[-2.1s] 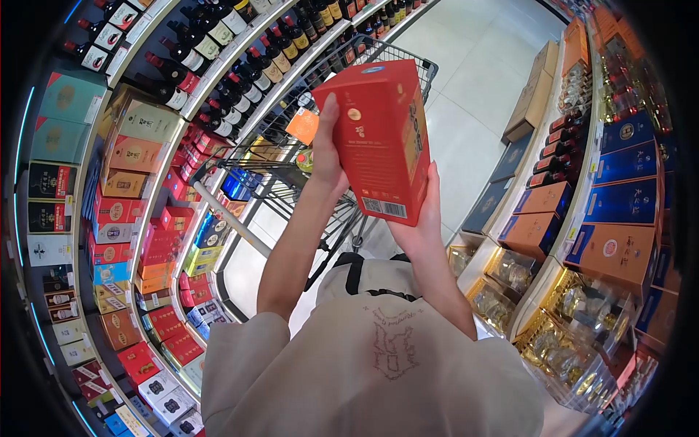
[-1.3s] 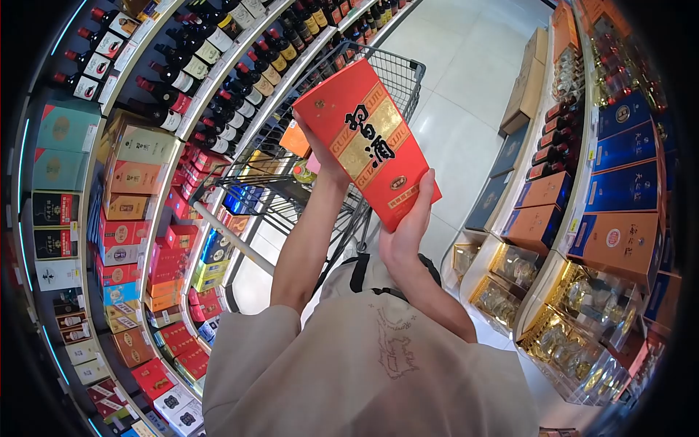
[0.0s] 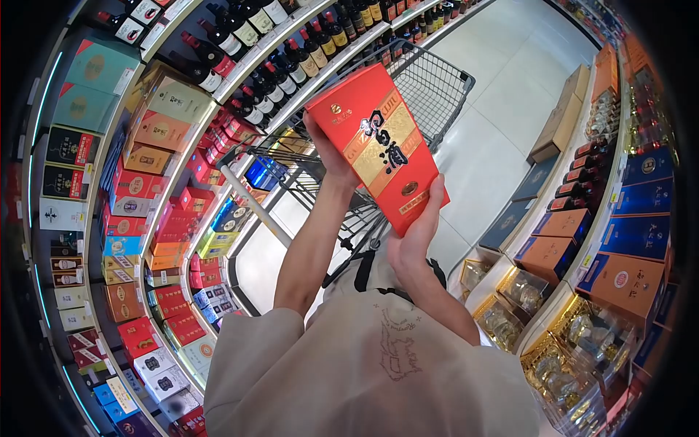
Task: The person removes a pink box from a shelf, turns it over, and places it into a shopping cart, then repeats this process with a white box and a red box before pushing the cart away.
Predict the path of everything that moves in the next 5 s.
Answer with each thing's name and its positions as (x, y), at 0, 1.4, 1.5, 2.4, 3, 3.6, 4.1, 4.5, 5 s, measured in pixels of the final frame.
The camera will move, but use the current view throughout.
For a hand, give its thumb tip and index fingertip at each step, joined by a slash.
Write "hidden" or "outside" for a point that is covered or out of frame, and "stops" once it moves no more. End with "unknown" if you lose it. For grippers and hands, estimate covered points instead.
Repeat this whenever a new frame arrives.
red liquor box: (378, 146) (404, 157) (435, 158) (508, 125) (471, 73) (439, 60) (428, 63) (424, 98) (414, 122)
left hand: (300, 112)/(356, 82) (380, 112)/(403, 109) (413, 111)/(433, 110) (453, 82)/(485, 83) (455, 43)/(467, 52) (446, 68)/(407, 37) (445, 60)/(406, 36) (434, 95)/(400, 79) (415, 125)/(395, 104)
right hand: (443, 182)/(421, 169) (446, 183)/(419, 168) (468, 185)/(442, 169) (541, 175)/(522, 156) (497, 111)/(476, 102) (460, 78)/(439, 84) (428, 67)/(424, 87) (414, 95)/(415, 112) (409, 119)/(406, 129)

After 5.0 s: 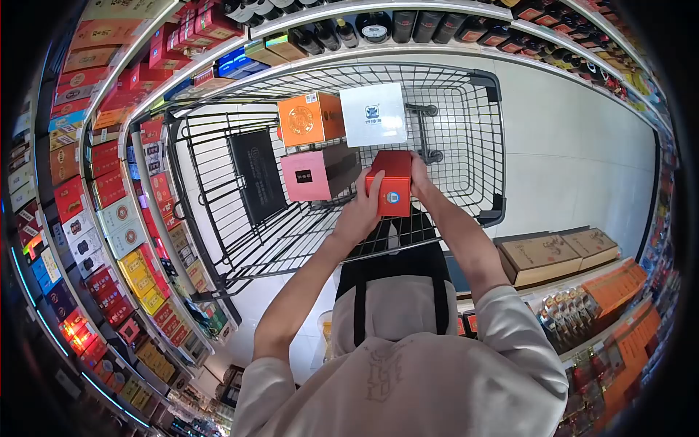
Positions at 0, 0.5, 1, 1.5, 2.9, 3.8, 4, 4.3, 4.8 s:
red liquor box: (392, 186) (378, 177) (372, 172) (371, 169) (344, 183) stops
black wire shopping cart: (344, 164) (344, 164) (344, 164) (344, 164) (344, 164) (322, 159) (329, 151) (348, 139) (381, 119)
left hand: (376, 212)/(379, 171) (367, 193)/(363, 156) (361, 187)/(353, 149) (363, 190)/(356, 148) (159, 257)/(142, 245) (155, 228)/(141, 214) (158, 226)/(157, 219) (175, 231)/(175, 227) (196, 191)/(188, 180)
right hand: (408, 151)/(396, 154) (400, 142)/(393, 144) (389, 142)/(383, 143) (391, 147)/(383, 152) (297, 267)/(293, 259) (180, 280)/(180, 255) (180, 275)/(182, 249) (187, 268)/(196, 245) (198, 254)/(213, 250)

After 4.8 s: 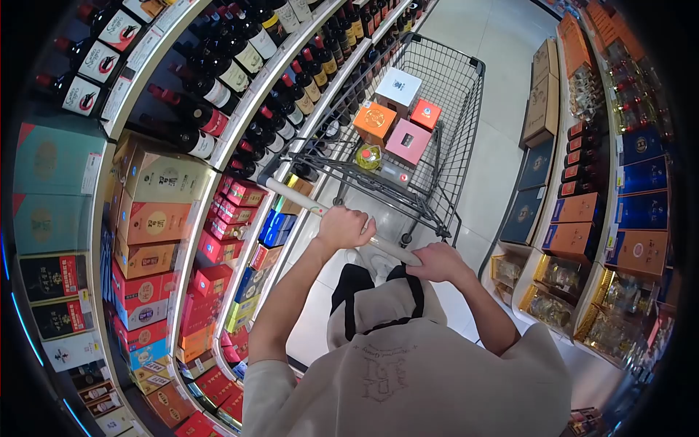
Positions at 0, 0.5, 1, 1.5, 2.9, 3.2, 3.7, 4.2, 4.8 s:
black wire shopping cart: (402, 133) (423, 118) (439, 113) (455, 93) (487, 58) (490, 51) (492, 38) (496, 32) (504, 26)
left hand: (371, 221)/(355, 229) (387, 199)/(372, 203) (421, 165)/(401, 169) (459, 133)/(439, 137) (522, 70)/(507, 72) (525, 62)/(512, 59) (528, 41)/(518, 39) (526, 29)/(520, 29) (530, 14)/(527, 14)
right hand: (411, 270)/(415, 266) (415, 245)/(423, 241) (447, 208)/(453, 200) (479, 171)/(485, 166) (535, 96)/(538, 93) (541, 79)/(542, 77) (541, 60)/(543, 56) (540, 46)/(541, 45) (545, 35)/(548, 36)

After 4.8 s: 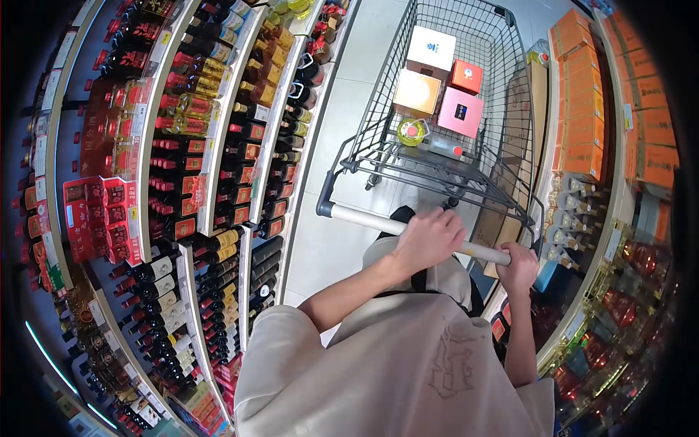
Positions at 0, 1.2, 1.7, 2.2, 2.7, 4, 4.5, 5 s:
black wire shopping cart: (448, 104) outside outside outside outside outside hidden hidden
left hand: (462, 230)/(454, 228) (447, 4)/(441, 12) outside outside outside outside outside unknown
right hand: (499, 248)/(505, 251) (528, 64)/(533, 62) (510, 11)/(514, 12) outside outside outside outside outside

